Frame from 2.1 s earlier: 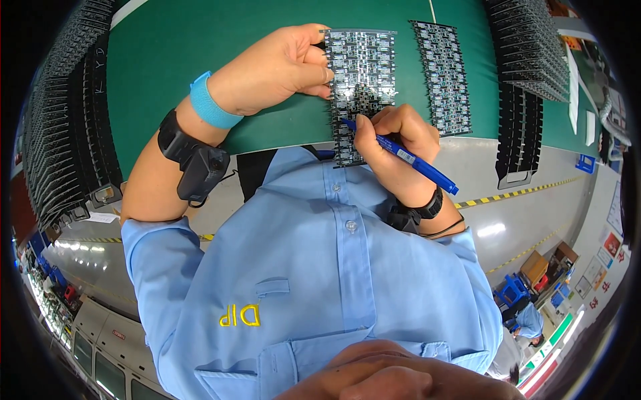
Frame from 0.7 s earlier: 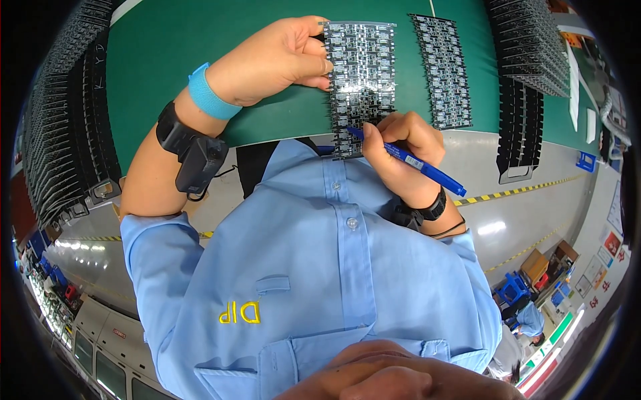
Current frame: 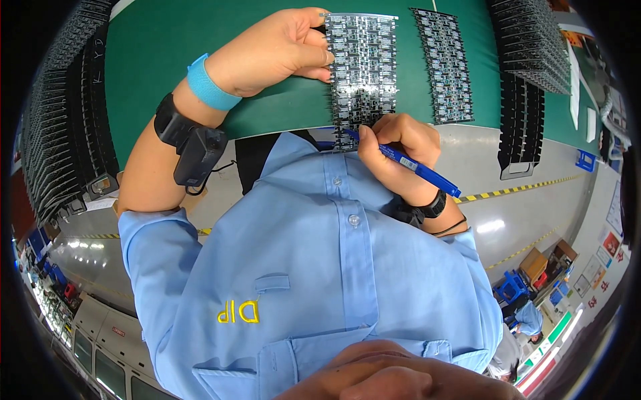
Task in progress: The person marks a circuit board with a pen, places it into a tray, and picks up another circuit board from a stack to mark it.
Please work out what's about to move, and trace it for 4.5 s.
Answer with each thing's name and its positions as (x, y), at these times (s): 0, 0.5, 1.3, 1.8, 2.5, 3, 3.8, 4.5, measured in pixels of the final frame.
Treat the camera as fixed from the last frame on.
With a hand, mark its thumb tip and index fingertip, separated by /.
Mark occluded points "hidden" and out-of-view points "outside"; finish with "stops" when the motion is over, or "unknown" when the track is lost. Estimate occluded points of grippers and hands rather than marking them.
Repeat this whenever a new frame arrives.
blue marker pen: (405, 161) (407, 160) (403, 172) (402, 172) (403, 171) (436, 161) stops
right hand: (360, 129)/(385, 142) (362, 129)/(387, 143) (360, 143)/(383, 155) (359, 143)/(381, 154) (360, 143)/(382, 155) (397, 128)/(419, 144) (399, 129)/(420, 146) (402, 129)/(422, 146)

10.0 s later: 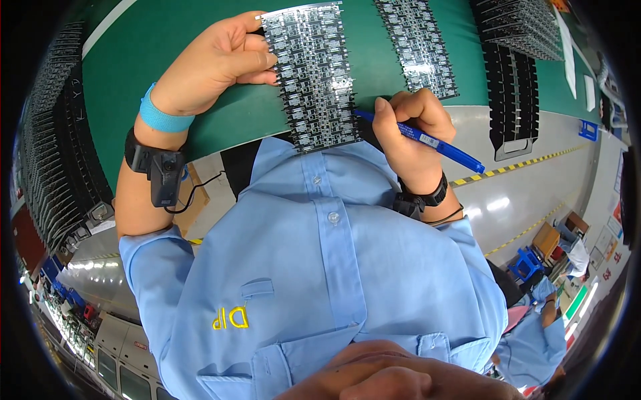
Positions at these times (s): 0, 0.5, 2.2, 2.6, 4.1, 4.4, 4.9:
blue marker pen: (423, 138) (418, 130) (417, 129) (421, 128) (423, 118) (425, 112) (418, 106)
right hand: (375, 101)/(400, 121) (373, 92)/(396, 111) (371, 93)/(393, 110) (373, 92)/(398, 111) (374, 80)/(399, 100) (371, 71)/(398, 93) (370, 68)/(395, 88)

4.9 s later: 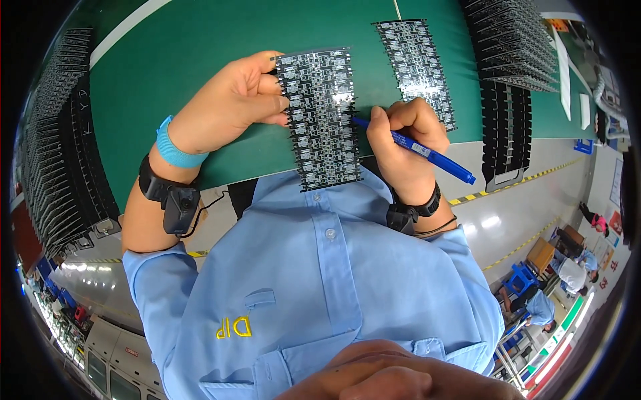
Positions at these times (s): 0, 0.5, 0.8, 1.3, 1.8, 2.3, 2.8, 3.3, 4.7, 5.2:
blue marker pen: (416, 148) (414, 147) (422, 147) (417, 137) (414, 135) (422, 131) (415, 129) (415, 129) (418, 116) (419, 113)
right hand: (373, 109)/(396, 130) (371, 109)/(394, 130) (379, 107)/(401, 129) (372, 100)/(395, 121) (369, 98)/(392, 119) (375, 92)/(400, 114) (370, 91)/(393, 110) (368, 91)/(393, 108) (370, 76)/(395, 96) (373, 71)/(394, 87)

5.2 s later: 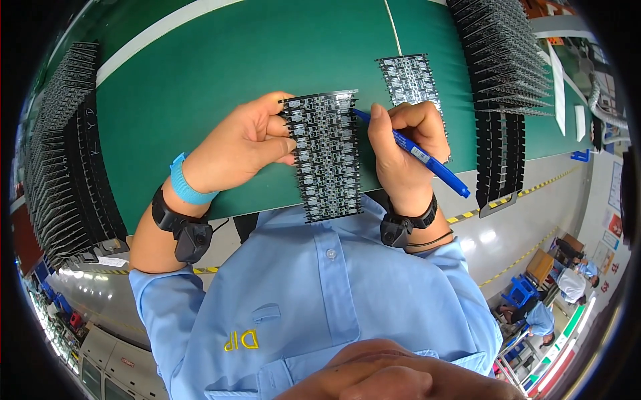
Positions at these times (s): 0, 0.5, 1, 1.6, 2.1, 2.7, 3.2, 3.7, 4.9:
blue marker pen: (416, 151) (412, 148) (411, 148) (443, 160) (431, 140) (373, 130) (388, 149) (345, 133) (523, 122)
black circuit board panel: (327, 155) (326, 156) (327, 156) (326, 155) (321, 131) (306, 108) (322, 118) (300, 117) (500, 112)
black circuit board panel: (416, 103) (416, 103) (416, 103) (417, 107) (416, 91) (315, 97) (325, 105) (299, 107) (497, 105)
left hand: (292, 142)/(316, 97) (292, 143)/(316, 102) (291, 144)/(316, 104) (295, 139)/(319, 101) (284, 113)/(306, 78) (276, 77)/(295, 63) (286, 102)/(290, 70) (291, 113)/(298, 93) (246, 80)/(266, 58)
right hand: (373, 110)/(393, 127) (369, 108)/(390, 123) (367, 109)/(388, 123) (417, 125)/(438, 120) (417, 130)/(439, 128) (356, 118)/(373, 118) (373, 139)/(395, 137) (356, 135)/(361, 124) (522, 114)/(527, 112)

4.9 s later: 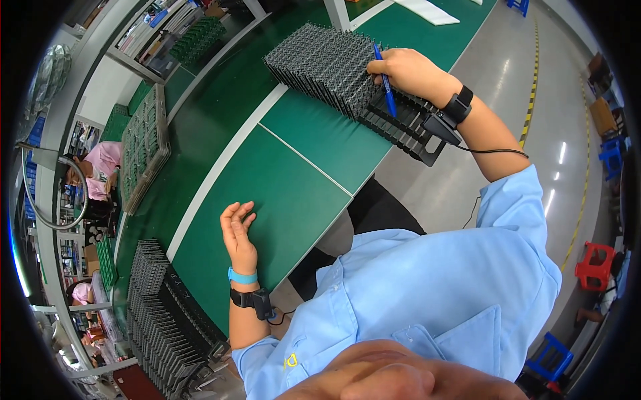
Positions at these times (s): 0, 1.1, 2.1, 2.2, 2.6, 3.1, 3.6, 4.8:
blue marker pen: (385, 80) (326, 177) (331, 182) (329, 183) (323, 192) (322, 212) (322, 210) (330, 218)
black circuit board panel: hidden hidden hidden hidden hidden (158, 282) (193, 245) (303, 226)
black circuit board panel: hidden hidden hidden hidden hidden (158, 282) (192, 250) (221, 242)
left hand: (234, 218)/(239, 204) (216, 231)/(207, 222) (222, 335)/(206, 329) (213, 336)/(194, 328) (165, 274)/(150, 273) (160, 280)/(152, 280) (177, 244)/(172, 247) (265, 208)/(268, 193)
right hand: (377, 78)/(377, 72) (307, 183)/(312, 180) (311, 184)/(319, 182) (310, 186)/(317, 183) (305, 196)/(313, 191) (307, 215)/(313, 207) (306, 214)/(312, 205) (317, 220)/(307, 218)

